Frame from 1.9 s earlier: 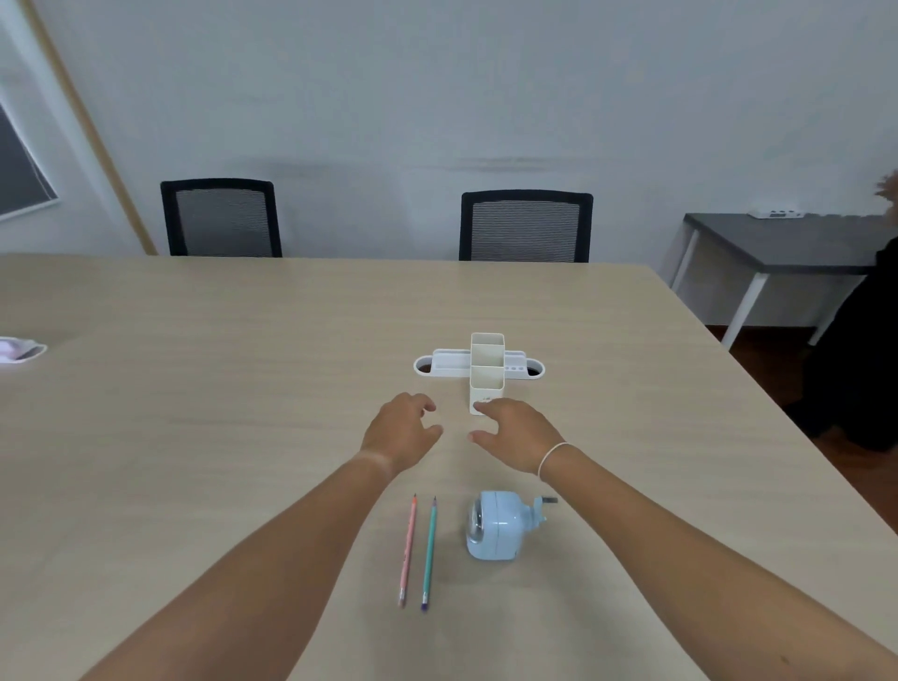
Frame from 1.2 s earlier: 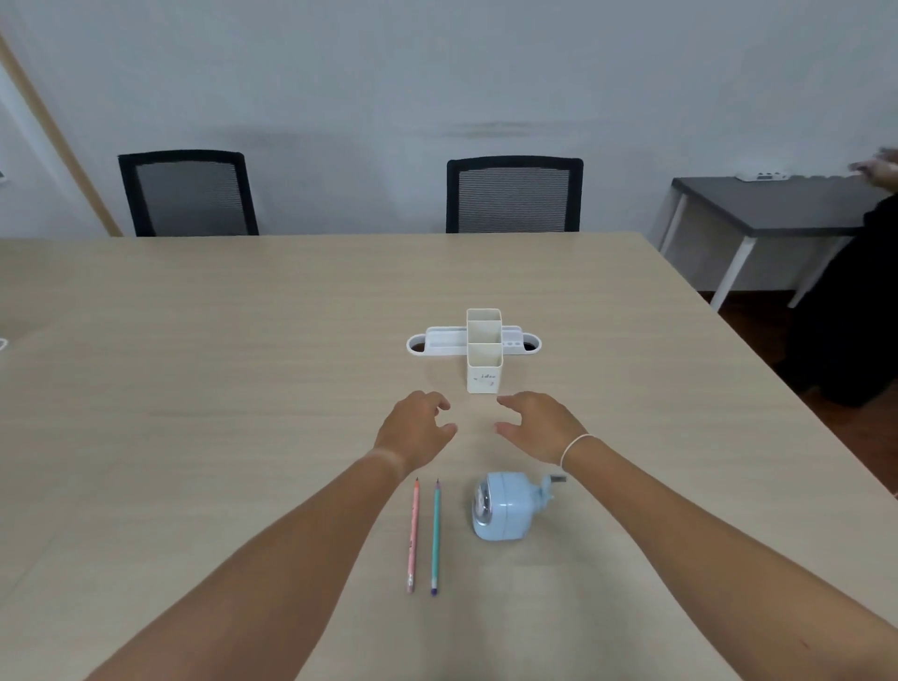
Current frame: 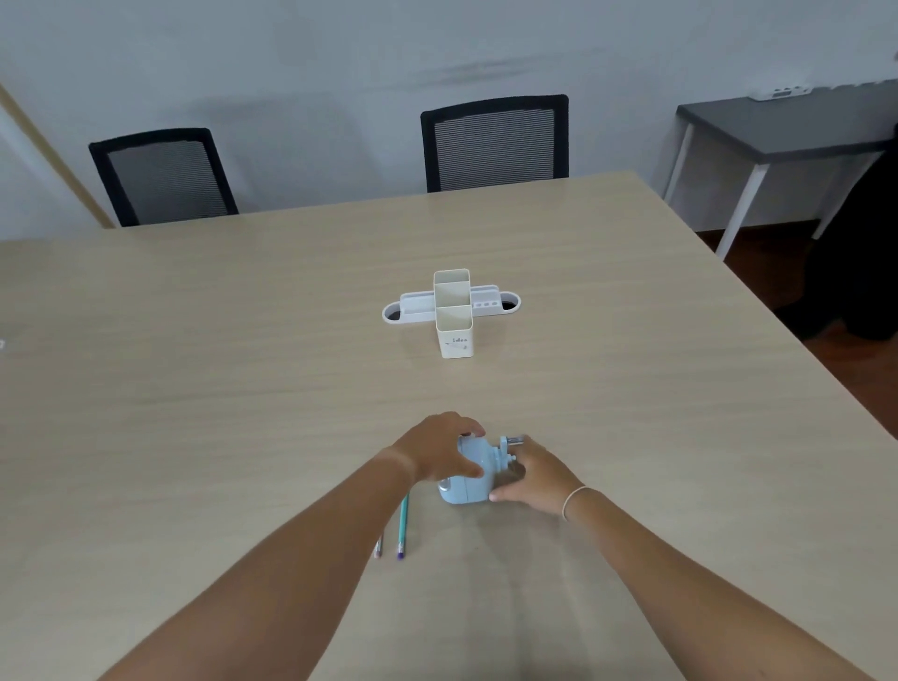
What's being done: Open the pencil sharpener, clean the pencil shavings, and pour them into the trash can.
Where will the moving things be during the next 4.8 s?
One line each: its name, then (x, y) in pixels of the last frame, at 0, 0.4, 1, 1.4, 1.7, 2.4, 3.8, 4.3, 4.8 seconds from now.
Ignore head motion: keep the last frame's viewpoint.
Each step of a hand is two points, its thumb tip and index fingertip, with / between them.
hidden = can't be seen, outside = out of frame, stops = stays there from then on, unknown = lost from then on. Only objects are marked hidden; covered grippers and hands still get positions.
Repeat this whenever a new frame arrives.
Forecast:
clear shavings drawer of the sharpener: hidden (499, 481) (527, 476) (670, 465) (853, 551) outside outside outside outside
left hand: (481, 469)/(482, 430) (480, 468)/(481, 429) (482, 471)/(483, 430) (569, 408)/(567, 373) (751, 513)/(756, 473) outside outside outside (848, 623)/(888, 595)
right hand: (487, 500)/(488, 458) (478, 500)/(487, 451) (541, 504)/(539, 459) (679, 500)/(690, 475) (853, 588)/(884, 557) outside outside outside outside

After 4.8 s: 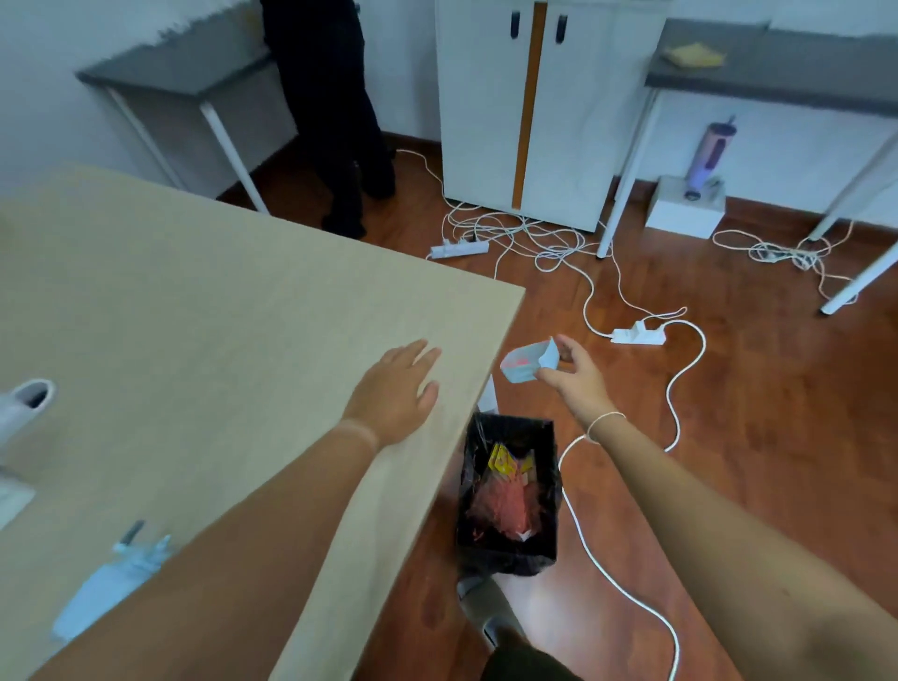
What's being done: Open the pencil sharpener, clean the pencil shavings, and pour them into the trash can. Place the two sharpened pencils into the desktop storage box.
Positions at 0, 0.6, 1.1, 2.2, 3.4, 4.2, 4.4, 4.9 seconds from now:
clear shavings drawer of the sharpener: (529, 361) (296, 413) (202, 534) (188, 569) hidden hidden hidden hidden
left hand: (432, 382)/(435, 347) (102, 448)/(91, 404) (103, 632)/(65, 570) (107, 628)/(85, 576) outside outside outside outside
right hand: (536, 372)/(552, 339) (324, 423)/(302, 388) (237, 538)/(206, 506) (175, 613)/(189, 568) (183, 678)/(203, 669) outside outside outside

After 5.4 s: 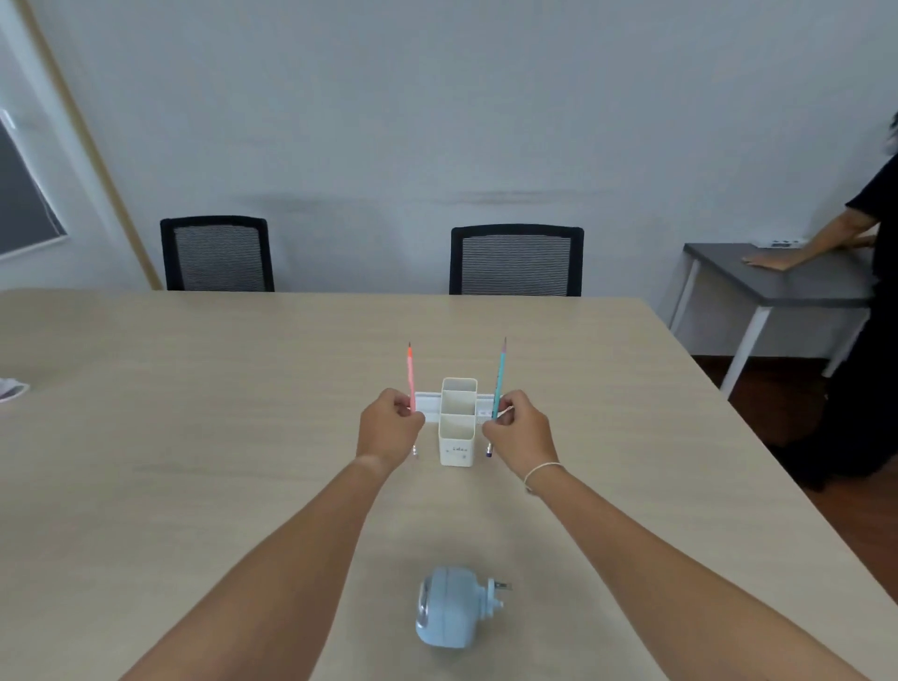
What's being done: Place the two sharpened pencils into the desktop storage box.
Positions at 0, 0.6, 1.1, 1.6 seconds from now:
pink pencil: (413, 397) (444, 378) (434, 404) (443, 429)
teal pencil: (497, 397) (503, 396) (476, 400) (469, 427)
left hand: (414, 417)/(413, 410) (442, 390)/(444, 388) (440, 417)/(439, 419) (428, 414)/(428, 409)
right hand: (495, 428)/(497, 415) (498, 404)/(495, 407) (474, 410)/(473, 418) (478, 417)/(478, 423)

